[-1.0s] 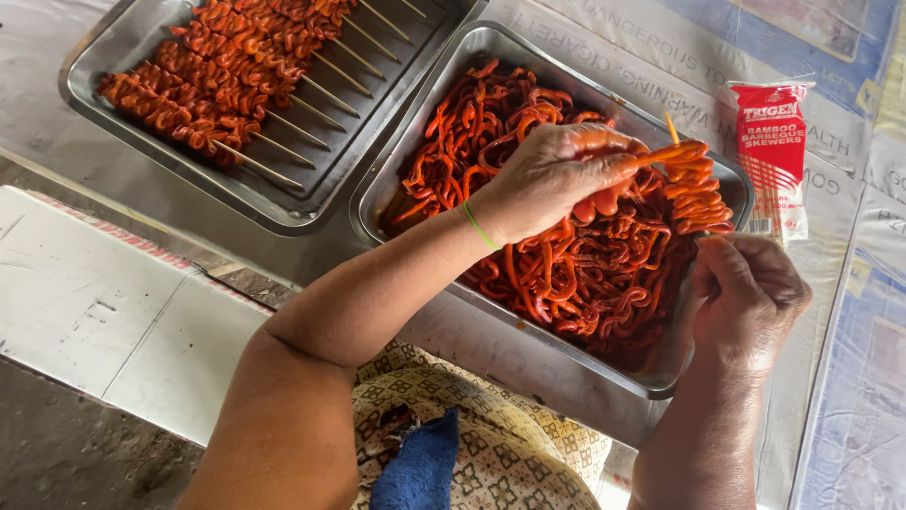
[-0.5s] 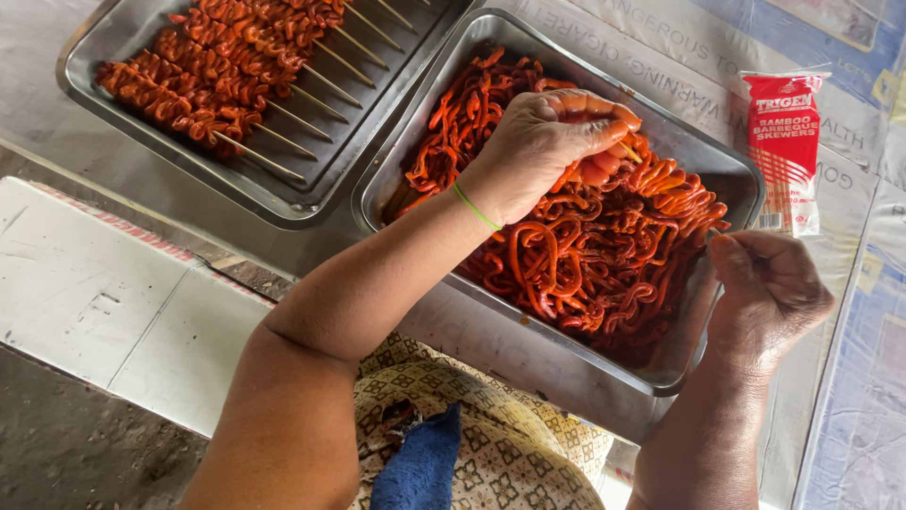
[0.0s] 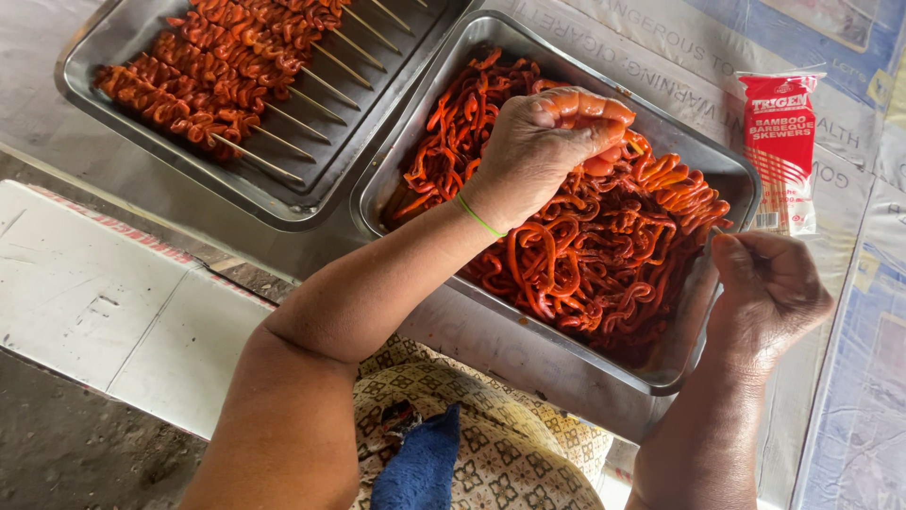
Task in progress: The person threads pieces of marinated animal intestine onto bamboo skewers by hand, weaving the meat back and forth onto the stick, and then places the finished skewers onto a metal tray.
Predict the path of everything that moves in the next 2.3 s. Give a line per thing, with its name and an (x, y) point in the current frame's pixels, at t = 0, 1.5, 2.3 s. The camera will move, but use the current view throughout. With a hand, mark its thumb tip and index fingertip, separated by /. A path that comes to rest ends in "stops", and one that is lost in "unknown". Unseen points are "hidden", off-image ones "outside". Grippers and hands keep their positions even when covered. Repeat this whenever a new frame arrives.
left hand: (613, 124)/(626, 117) (618, 122)/(626, 121) (643, 154)/(650, 145)
right hand: (723, 248)/(734, 247) (718, 249)/(730, 245) (701, 244)/(715, 243)

